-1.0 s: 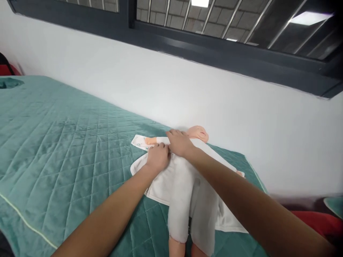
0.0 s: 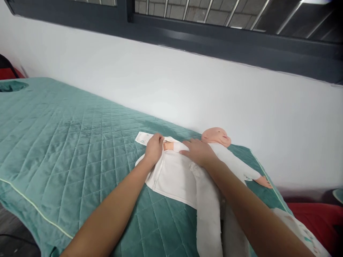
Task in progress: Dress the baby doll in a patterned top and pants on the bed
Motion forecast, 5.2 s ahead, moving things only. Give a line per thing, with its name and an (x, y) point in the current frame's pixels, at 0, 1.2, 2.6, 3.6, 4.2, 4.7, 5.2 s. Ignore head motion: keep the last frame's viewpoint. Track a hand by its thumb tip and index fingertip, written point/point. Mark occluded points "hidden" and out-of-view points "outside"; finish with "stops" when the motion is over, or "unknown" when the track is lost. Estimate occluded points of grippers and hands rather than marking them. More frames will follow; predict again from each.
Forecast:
baby doll: (221, 163) (221, 172) (210, 164) (206, 177) (208, 179) (209, 180) (200, 163)
white patterned baby top: (177, 175) (179, 177) (188, 158) (191, 170) (193, 172) (204, 177) (181, 154)
left hand: (163, 138)/(164, 141) (170, 147)/(168, 148) (212, 177)/(214, 167) (188, 194)/(191, 192) (193, 198)/(187, 205) (184, 179)/(185, 184) (234, 161)/(228, 158)
right hand: (182, 149)/(184, 145) (236, 161)/(236, 159) (215, 163)/(214, 151) (213, 164)/(213, 151) (213, 164)/(213, 151) (219, 163)/(216, 157) (246, 171)/(247, 166)

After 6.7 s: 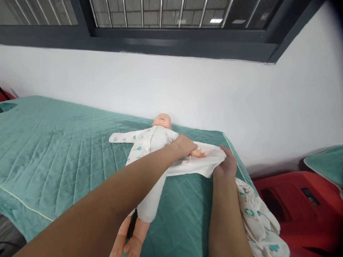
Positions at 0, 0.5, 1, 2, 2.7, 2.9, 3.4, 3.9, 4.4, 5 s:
baby doll: (158, 145) (157, 144) (157, 152) (154, 154) stops
white patterned baby top: hidden hidden (172, 152) (157, 152) (151, 149) (149, 149) (151, 150) (150, 150) (150, 151) (155, 149)
left hand: (191, 151)/(191, 151) (190, 151)/(188, 150) (173, 140)/(173, 140) (168, 129)/(172, 126) (130, 146)/(134, 144) (125, 167)/(130, 163) (126, 177)/(130, 172) (121, 175)/(122, 172) (119, 174)/(124, 170) (137, 140)/(144, 141)

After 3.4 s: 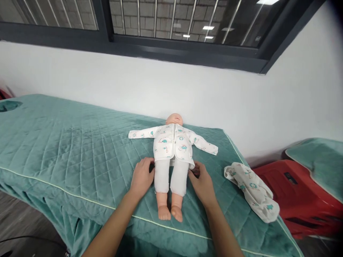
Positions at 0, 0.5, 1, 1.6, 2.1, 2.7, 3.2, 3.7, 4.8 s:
left hand: (154, 166)/(156, 162) (149, 165)/(150, 162) (151, 163)/(153, 161) (159, 135)/(164, 137) (163, 130)/(168, 131) (134, 126)/(137, 125) (127, 128)/(129, 127) (134, 137)/(136, 136) unknown
right hand: (189, 169)/(191, 162) (196, 169)/(195, 169) (201, 173)/(203, 163) (202, 144)/(201, 140) (205, 141)/(204, 139) (210, 144)/(210, 142) (212, 144)/(212, 141) (208, 148)/(224, 143) (198, 152)/(195, 155)

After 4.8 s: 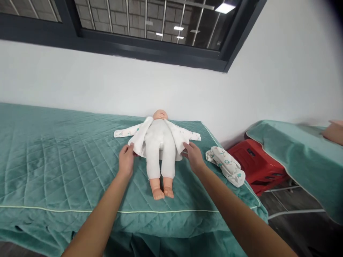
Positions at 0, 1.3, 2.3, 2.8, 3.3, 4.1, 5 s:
white patterned baby pants: (226, 165) (180, 168) (133, 188) (150, 179) (155, 173) (158, 175) (168, 195)
right hand: (184, 142)/(181, 145) (215, 196)/(209, 196) unknown

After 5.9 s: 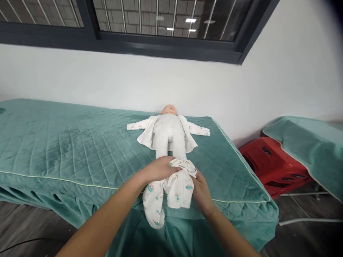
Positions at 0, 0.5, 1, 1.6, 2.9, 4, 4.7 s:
white patterned baby pants: (171, 186) (177, 171) (179, 164) (178, 160) (171, 149) (172, 152) (174, 151)
left hand: (183, 168)/(185, 168) (184, 150)/(185, 146) (184, 141)/(183, 140) (184, 136)/(183, 135) (168, 134)/(167, 135) (164, 132)/(164, 135) (168, 140)/(167, 138)
right hand: (184, 173)/(183, 165) (188, 156)/(182, 152) (188, 149)/(181, 147) (188, 141)/(183, 139) (171, 129)/(173, 132) (167, 147)/(167, 147) (169, 133)/(166, 136)

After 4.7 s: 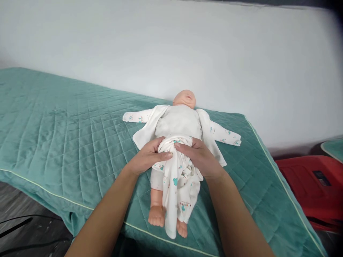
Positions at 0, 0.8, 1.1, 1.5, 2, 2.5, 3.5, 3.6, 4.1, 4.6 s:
white patterned baby pants: (178, 177) (175, 212) (181, 237) (166, 223) (167, 219) (167, 194) (175, 182) (175, 180) (176, 172) (176, 176)
left hand: (172, 155)/(172, 149) (157, 206)/(163, 200) outside/(162, 247) (138, 232)/(139, 219) (146, 214)/(147, 209) (144, 164)/(148, 160) (182, 143)/(181, 146) (182, 145)/(179, 145) (161, 124)/(158, 128) (156, 142)/(156, 140)
right hand: (175, 144)/(171, 147) (167, 174)/(170, 174) (168, 190)/(172, 188) (161, 196)/(170, 188) (163, 189)/(167, 185) (169, 173)/(170, 174) (190, 138)/(191, 137) (190, 136)/(191, 136) (206, 136)/(206, 134) (197, 152)/(200, 149)

